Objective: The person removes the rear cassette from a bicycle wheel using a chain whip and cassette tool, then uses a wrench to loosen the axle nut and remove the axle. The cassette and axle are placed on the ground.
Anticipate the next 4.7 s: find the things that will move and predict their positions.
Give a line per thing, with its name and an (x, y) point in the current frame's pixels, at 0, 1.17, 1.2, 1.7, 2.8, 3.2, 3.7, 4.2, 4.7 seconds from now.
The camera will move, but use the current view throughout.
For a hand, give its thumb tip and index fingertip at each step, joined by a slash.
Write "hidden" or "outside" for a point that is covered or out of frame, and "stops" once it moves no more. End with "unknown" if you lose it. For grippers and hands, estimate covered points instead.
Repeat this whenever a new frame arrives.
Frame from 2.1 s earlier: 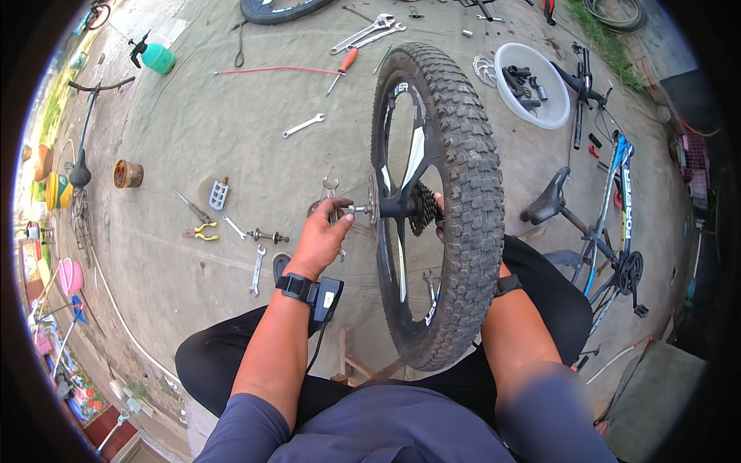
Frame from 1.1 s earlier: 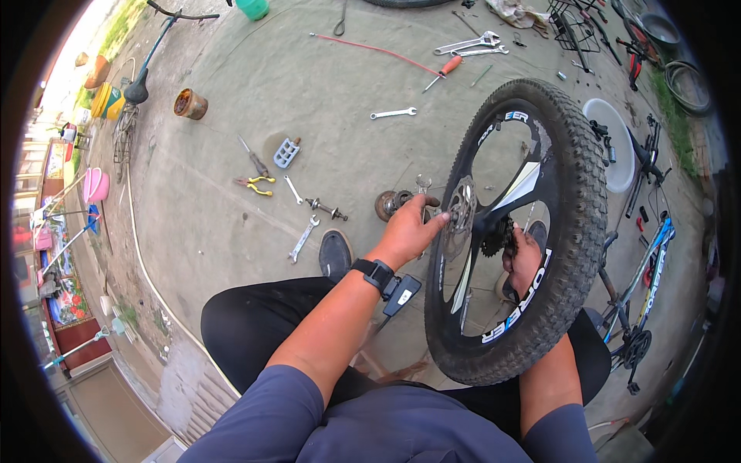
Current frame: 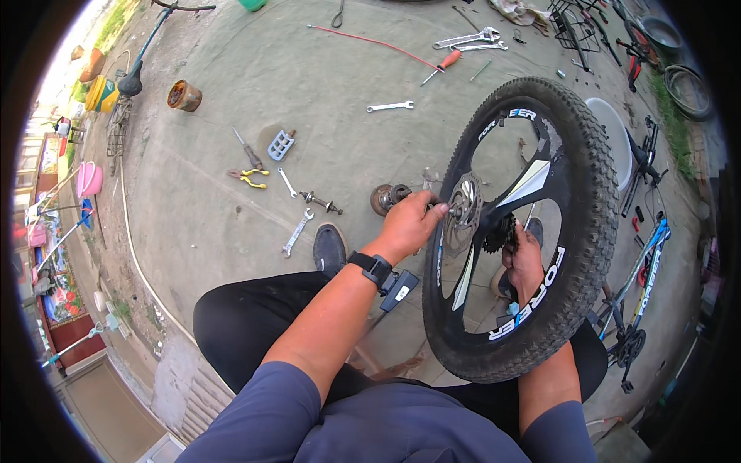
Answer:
black three-spoke rear wheel with cassette: (506, 226) (517, 235) (518, 236) (520, 236) (523, 236) (523, 237) (518, 230) (449, 187) (382, 158)
rusty hub with brake drum and loose spokes: (390, 198) (390, 198) (390, 198) (403, 195) (403, 198) (402, 197) (379, 171) (216, 113) (155, 145)
small steel open-end wrench: (529, 216) (529, 227) (529, 228) (530, 228) (530, 230) (530, 230) (530, 220) (504, 174) (455, 124)
left hand: (439, 204)/(431, 201) (403, 202)/(409, 192) (403, 202)/(409, 193) (402, 201)/(401, 194) (405, 208)/(401, 197) (403, 208)/(397, 198) (371, 176)/(366, 165) (191, 103)/(190, 112) (126, 152)/(133, 157)
right hand: (518, 221)/(513, 233) (519, 226)/(515, 239) (519, 226)/(515, 238) (522, 226)/(516, 237) (523, 227)/(516, 236) (522, 226)/(516, 236) (518, 221)/(512, 233) (487, 188)/(483, 199) (439, 138)/(442, 151)

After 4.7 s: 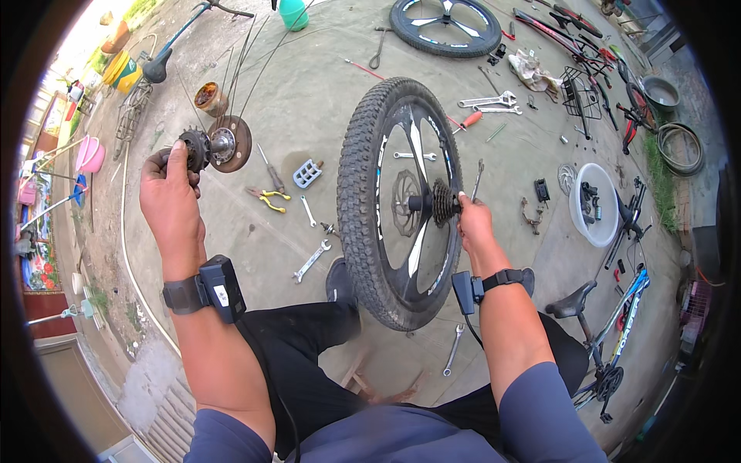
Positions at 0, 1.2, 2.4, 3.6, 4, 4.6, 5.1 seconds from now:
black three-spoke rear wheel with cassette: (405, 204) (462, 197) stops
rusty hub with brake drum and loose spokes: (213, 146) (313, 130) (504, 222) (502, 221) (498, 221) (494, 230) (492, 233)
small steel open-end wrench: (477, 183) (421, 291) stops
left hand: (178, 143)/(181, 150) (256, 117)/(258, 122) (452, 202)/(449, 199) (452, 211)/(448, 204) (446, 204)/(441, 213) (469, 217)/(445, 217) (466, 231)/(453, 214)
right hand: (460, 192)/(460, 204) (422, 293)/(436, 286) (545, 228)/(532, 224) (552, 220)/(538, 216) (542, 224)/(534, 216) (532, 240)/(533, 223) (543, 224)/(532, 223)

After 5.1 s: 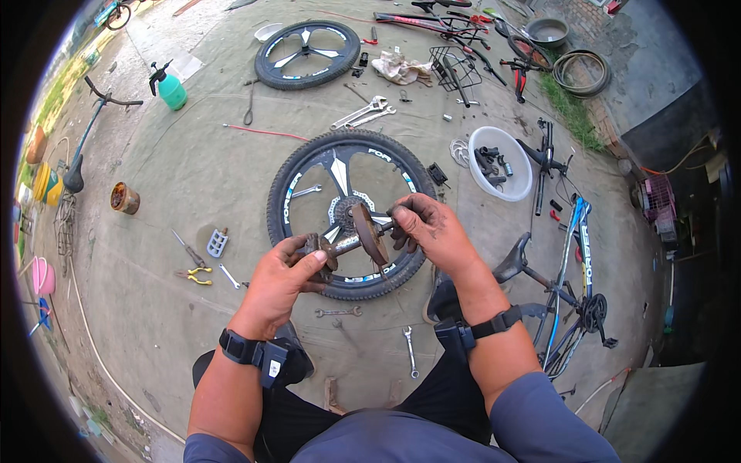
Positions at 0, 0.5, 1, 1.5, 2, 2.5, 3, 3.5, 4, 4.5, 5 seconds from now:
right hand: (392, 217)/(389, 219) (387, 227)/(387, 218) (387, 230)/(386, 220) (388, 225)/(386, 219) (387, 230)/(385, 219) (386, 225)/(380, 218) (382, 233)/(380, 220) (379, 233)/(379, 222) (380, 234)/(380, 221) (383, 231)/(378, 220) (384, 225)/(378, 214)

